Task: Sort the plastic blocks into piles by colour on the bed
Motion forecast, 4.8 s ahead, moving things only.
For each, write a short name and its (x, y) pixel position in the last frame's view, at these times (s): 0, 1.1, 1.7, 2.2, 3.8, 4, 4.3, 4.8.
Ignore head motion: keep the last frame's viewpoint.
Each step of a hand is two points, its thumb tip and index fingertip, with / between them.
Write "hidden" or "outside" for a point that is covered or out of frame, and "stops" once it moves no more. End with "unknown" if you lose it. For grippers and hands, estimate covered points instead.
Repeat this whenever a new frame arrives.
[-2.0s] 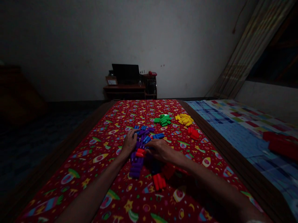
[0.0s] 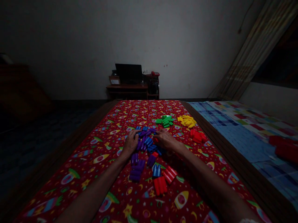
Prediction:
red plastic block: (155, 154) (155, 154) (155, 154) (155, 154) (206, 139) hidden hidden hidden

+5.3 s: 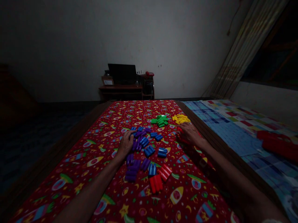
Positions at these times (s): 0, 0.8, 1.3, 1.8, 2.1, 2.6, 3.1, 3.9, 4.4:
red plastic block: (156, 183) (155, 183) (162, 161) (187, 133) (186, 133) hidden hidden hidden hidden
red plastic block: (165, 172) (165, 172) (165, 172) (165, 172) (165, 172) (172, 155) (185, 134) hidden hidden
left hand: (132, 135)/(137, 133) (133, 135)/(136, 132) (132, 135)/(136, 132) (132, 135)/(137, 132) (132, 135)/(137, 132) (132, 135)/(137, 132) (132, 135)/(137, 132) (124, 132)/(128, 128) (125, 132)/(130, 129)
right hand: (179, 132)/(179, 131) (165, 184)/(157, 175) (168, 162)/(161, 159) (194, 138)/(188, 132) (192, 144)/(185, 138) (175, 159)/(169, 155) (188, 142)/(183, 137) (140, 132)/(137, 129) (130, 131)/(131, 139)

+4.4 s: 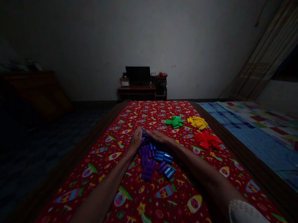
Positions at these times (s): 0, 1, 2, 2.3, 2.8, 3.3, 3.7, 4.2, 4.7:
blue plastic block: (168, 158) (168, 158) (168, 158) (169, 157) (177, 138) (168, 138) (175, 135) (177, 138) (177, 138)
left hand: (141, 130)/(145, 128) (138, 144)/(141, 139) (134, 144)/(139, 139) (135, 145)/(140, 141) (136, 145)/(141, 141) (135, 145)/(141, 143) stops
right hand: (147, 130)/(147, 138) (178, 138)/(172, 135) (210, 131)/(205, 130) (172, 161)/(168, 157) (174, 140)/(171, 135) (168, 140)/(166, 140) (174, 131)/(172, 134) (154, 157)/(149, 147) (152, 152)/(151, 141)

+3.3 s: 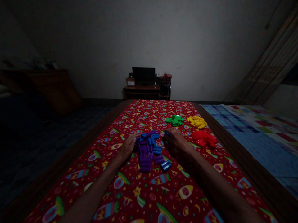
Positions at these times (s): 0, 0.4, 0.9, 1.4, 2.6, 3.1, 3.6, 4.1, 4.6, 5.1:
blue plastic block: (167, 134) (173, 132) (175, 134) (175, 134) hidden hidden hidden hidden hidden hidden
blue plastic block: hidden hidden hidden hidden (154, 135) (174, 125) (178, 130) hidden hidden hidden
right hand: (166, 136)/(165, 135) (172, 128)/(171, 131) (152, 150)/(148, 141) (151, 145)/(150, 136) (155, 142)/(153, 143) (176, 129)/(173, 128) (182, 128)/(183, 132) (178, 127)/(174, 128) (177, 135)/(176, 128) unknown

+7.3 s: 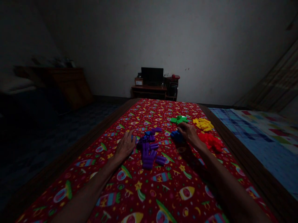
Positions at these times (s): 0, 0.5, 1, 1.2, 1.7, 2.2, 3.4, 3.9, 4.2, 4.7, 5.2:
blue plastic block: (133, 138) (142, 132) (177, 126) (179, 131) hidden hidden hidden hidden hidden hidden hidden
blue plastic block: (148, 133) (148, 133) (148, 133) (148, 133) (146, 123) (181, 122) hidden hidden hidden hidden hidden
blue plastic block: hidden hidden hidden hidden (146, 137) hidden (164, 128) (186, 130) hidden hidden hidden
purple plastic block: (161, 160) (161, 160) (161, 160) (161, 160) (161, 160) (161, 160) (161, 160) (161, 160) (161, 160) (161, 160) (169, 146)
left hand: (135, 137)/(136, 132) (144, 136)/(141, 128) (137, 134)/(139, 129) (139, 131)/(140, 128) (150, 126)/(148, 123) (157, 132)/(157, 126) (163, 125)/(161, 125) (155, 123)/(157, 122) (152, 123)/(155, 123) (149, 129)/(151, 129) (144, 130)/(147, 130)
right hand: (179, 128)/(177, 128) (162, 136)/(158, 132) (181, 128)/(176, 126) (180, 131)/(177, 130) (179, 122)/(174, 120) (181, 122)/(178, 123) (170, 128)/(166, 129) (187, 124)/(185, 127) (183, 125)/(183, 131) (172, 132)/(174, 137) (170, 155)/(167, 151)

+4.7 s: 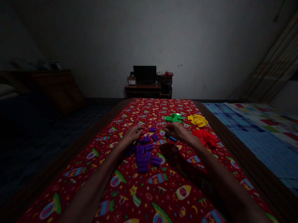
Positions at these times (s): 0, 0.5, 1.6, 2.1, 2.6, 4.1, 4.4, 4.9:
purple plastic block: (156, 161) (163, 146) (201, 162) hidden hidden hidden hidden hidden
purple plastic block: hidden hidden (153, 151) (199, 150) (198, 154) hidden hidden hidden
purple plastic block: hidden hidden hidden hidden hidden (168, 160) (178, 166) (192, 157)
left hand: (143, 131)/(145, 130) (137, 131)/(141, 131) (155, 156)/(155, 147) (152, 147)/(152, 142) (140, 144)/(140, 135) (172, 164)/(168, 149) (174, 172)/(173, 162) (153, 164)/(156, 160)
right hand: (166, 132)/(168, 137) (165, 156)/(162, 151) (181, 171)/(176, 159) (199, 154)/(196, 151) (203, 154)/(200, 158) (187, 163)/(181, 152) (181, 170)/(178, 165) (192, 160)/(185, 153)

